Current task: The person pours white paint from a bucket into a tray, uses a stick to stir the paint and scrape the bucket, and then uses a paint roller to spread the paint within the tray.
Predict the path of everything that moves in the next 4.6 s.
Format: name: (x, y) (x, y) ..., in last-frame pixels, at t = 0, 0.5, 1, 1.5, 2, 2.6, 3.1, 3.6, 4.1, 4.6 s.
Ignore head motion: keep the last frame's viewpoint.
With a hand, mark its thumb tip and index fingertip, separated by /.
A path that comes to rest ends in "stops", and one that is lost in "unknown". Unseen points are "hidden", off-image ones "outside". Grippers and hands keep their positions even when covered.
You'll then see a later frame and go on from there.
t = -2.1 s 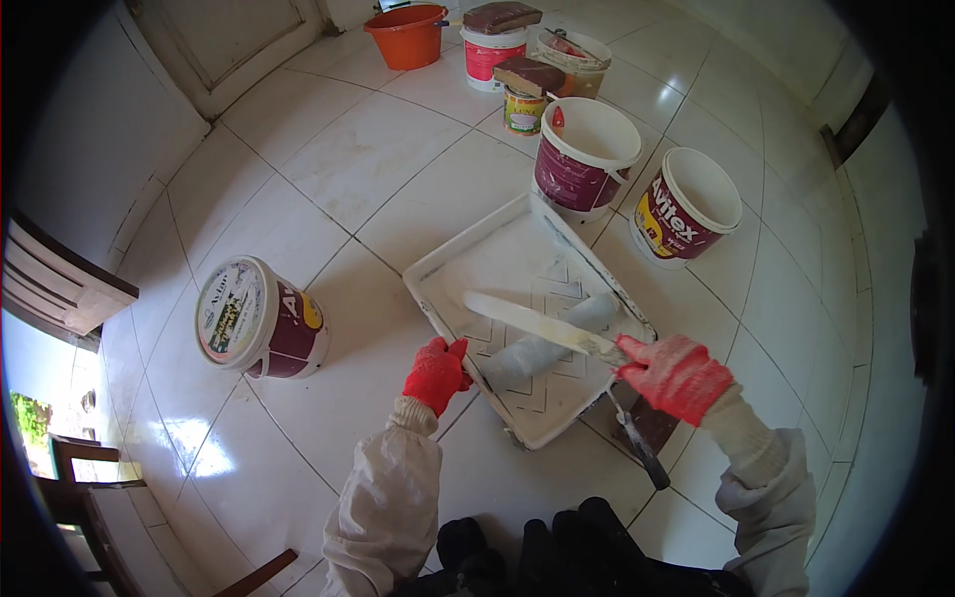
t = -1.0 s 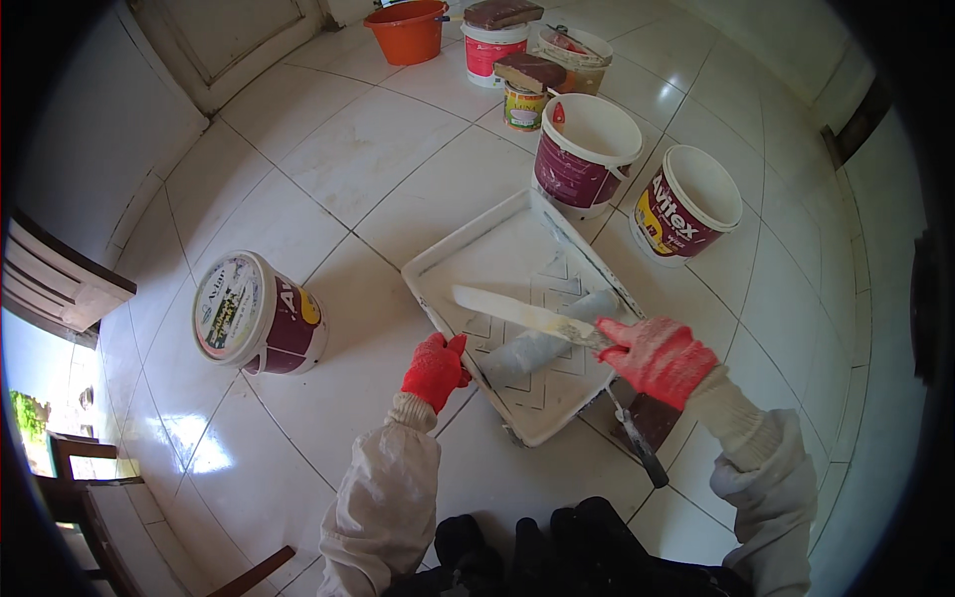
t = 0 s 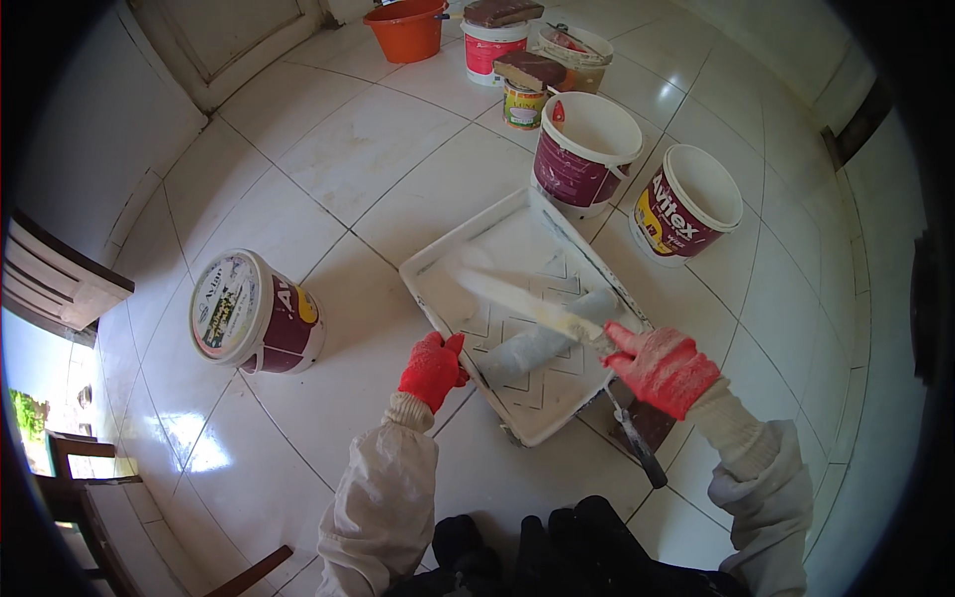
long flat paint-covered stirring stick: (563, 321) (575, 330) (580, 301) (573, 328) (607, 325) (556, 340) (604, 299) (620, 300) (608, 280) (612, 288)
right hand: (613, 363)/(617, 336) (624, 363)/(629, 334) (630, 350)/(635, 321) (630, 359)/(633, 331) (662, 360)/(664, 328) (608, 377)/(607, 348) (644, 340)/(652, 313) (661, 340)/(672, 323) (641, 323)/(652, 304) (643, 333)/(651, 311)

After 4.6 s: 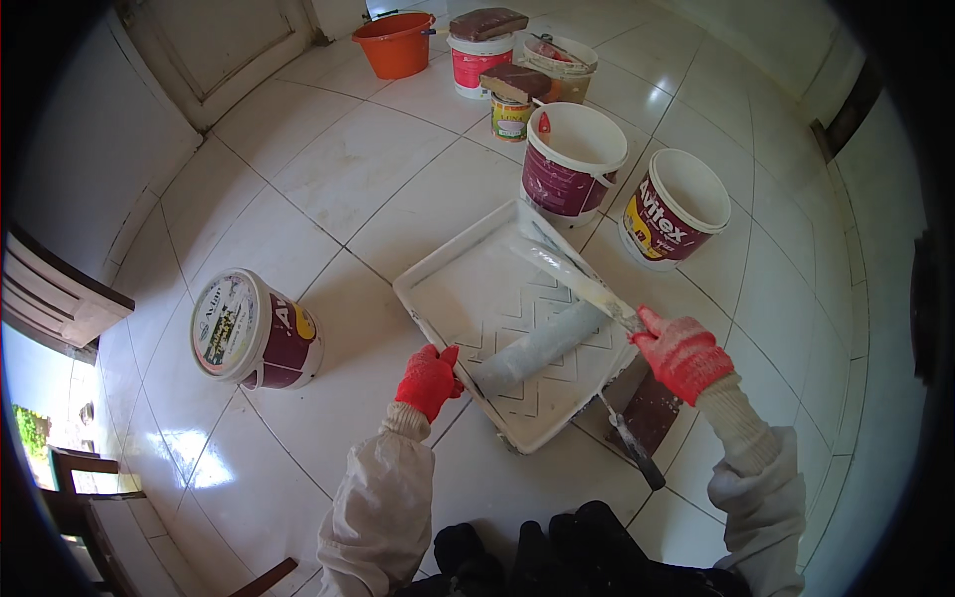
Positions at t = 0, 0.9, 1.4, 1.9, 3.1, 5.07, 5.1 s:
long flat paint-covered stirring stick: (600, 296) (580, 316) (567, 312) (544, 345) (539, 340) (576, 323) (576, 332)
right hand: (632, 339)/(641, 316) (623, 358)/(630, 332) (610, 358)/(615, 327) (591, 373)/(598, 343) (591, 367)/(594, 338) (632, 353)/(635, 322) (635, 354)/(638, 325)

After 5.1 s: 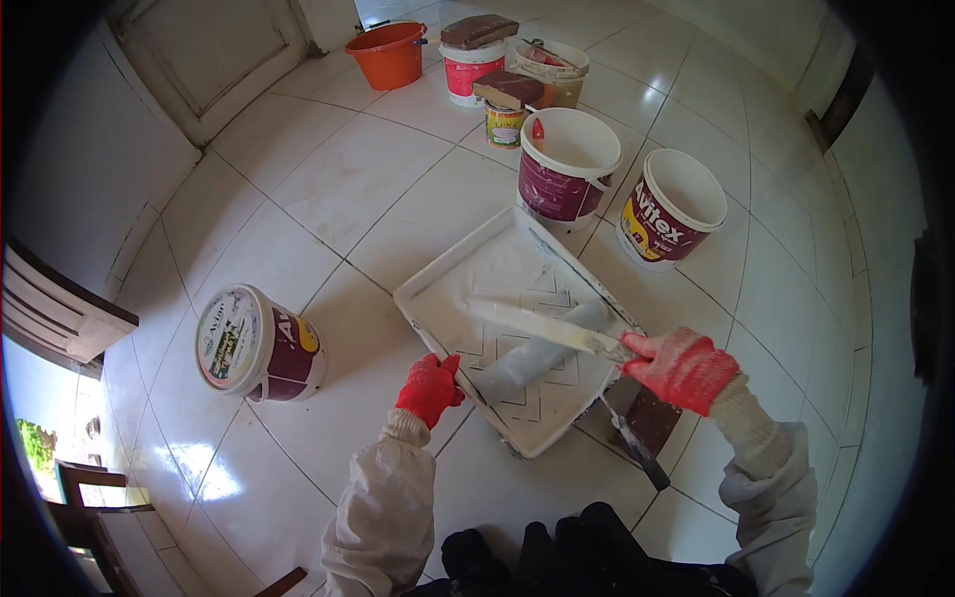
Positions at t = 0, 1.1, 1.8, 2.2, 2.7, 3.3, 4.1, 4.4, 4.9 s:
long flat paint-covered stirring stick: (575, 337) (624, 310) (607, 297) (599, 302) (541, 344) (532, 345) (551, 338) (554, 329) (542, 347)
right hand: (634, 358)/(637, 328) (664, 346)/(670, 326) (643, 333)/(651, 312) (628, 345)/(637, 323) (594, 372)/(601, 349) (584, 374)/(586, 348) (593, 368)/(593, 336) (596, 363)/(599, 336) (591, 374)/(597, 351)

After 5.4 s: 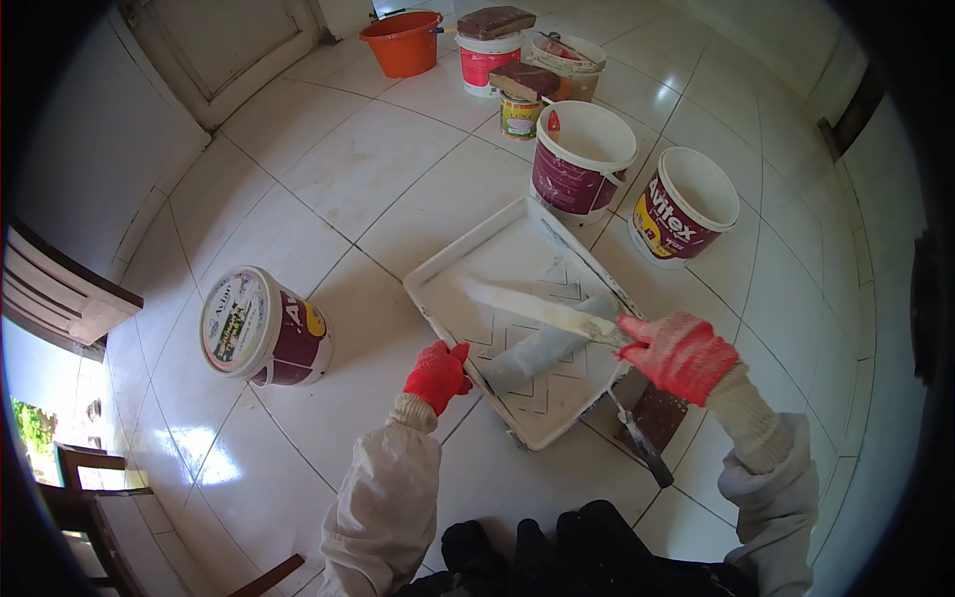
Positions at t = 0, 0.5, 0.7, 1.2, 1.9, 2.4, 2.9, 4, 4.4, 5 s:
long flat paint-covered stirring stick: (575, 321) (558, 339) (559, 324) (608, 322) (592, 304) (583, 335) (625, 314) (580, 315) (548, 342) (584, 315)
right hand: (613, 359)/(616, 329) (610, 360)/(613, 332) (605, 361)/(605, 329) (658, 360)/(665, 331) (636, 349)/(640, 325) (631, 369)/(636, 341) (677, 355)/(676, 337) (624, 361)/(629, 333) (602, 378)/(602, 344) (626, 356)/(631, 327)

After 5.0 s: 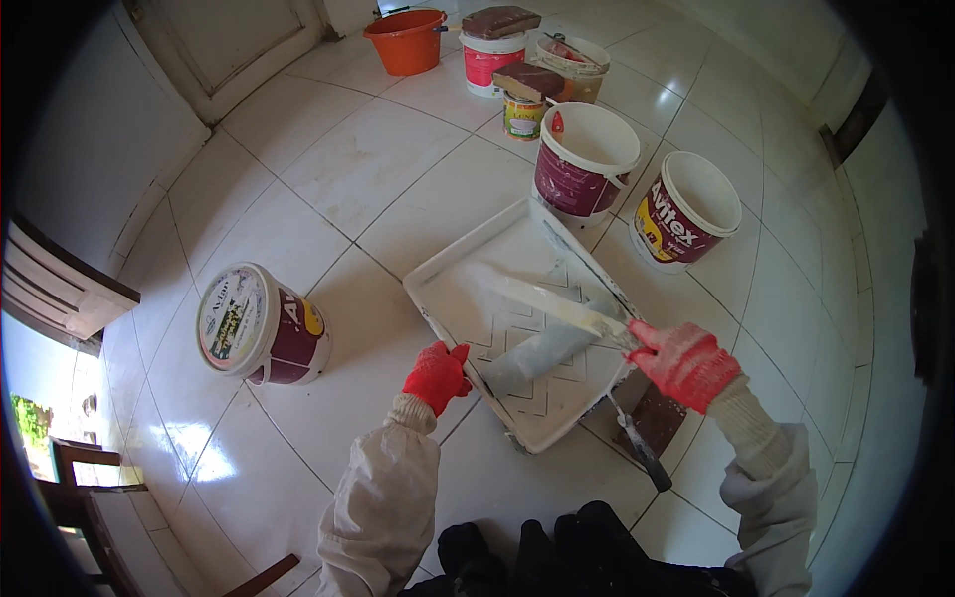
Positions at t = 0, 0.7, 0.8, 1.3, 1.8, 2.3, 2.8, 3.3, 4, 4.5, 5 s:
long flat paint-covered stirring stick: (585, 318) (584, 309) (576, 338) (609, 314) (576, 326) (615, 327) (628, 314) (636, 312) (601, 325) (606, 337) (576, 337)
right hand: (627, 359)/(632, 331) (629, 356)/(635, 323) (632, 371)/(637, 340) (645, 358)/(652, 336) (634, 369)/(639, 346) (657, 372)/(665, 344) (675, 364)/(680, 340) (680, 362)/(688, 334) (653, 363)/(660, 340) (649, 374)/(655, 349) (624, 381)/(624, 353)

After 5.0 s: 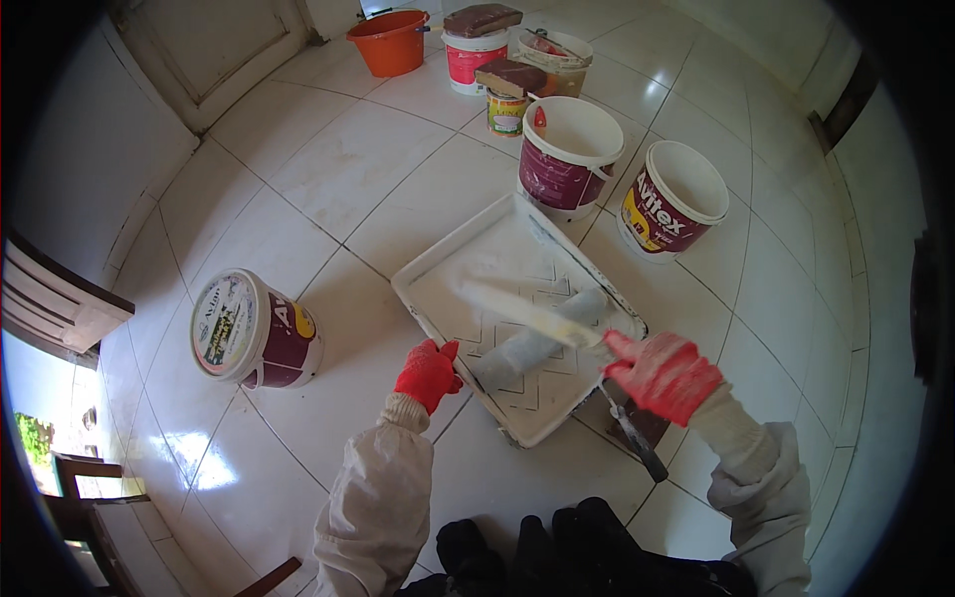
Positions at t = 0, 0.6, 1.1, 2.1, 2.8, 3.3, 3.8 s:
long flat paint-covered stirring stick: (564, 330) (550, 379) (536, 426) (556, 445) (559, 455) (562, 464) (561, 453)
paint roller with black handle: (540, 340) (539, 340) (528, 306) (472, 261) (494, 283) (510, 300) (488, 259)
left hand: (456, 341)/(452, 357) (570, 402)/(577, 385) (550, 444)/(569, 409) (583, 478)/(591, 451) (584, 490)/(594, 457) (583, 500)/(604, 460) (581, 488)/(599, 454)
right hand: (613, 372)/(614, 344) (636, 420)/(643, 398) (613, 423)/(622, 385) (553, 355)/(558, 320) (579, 388)/(585, 349) (592, 416)/(595, 387) (577, 382)/(586, 343)

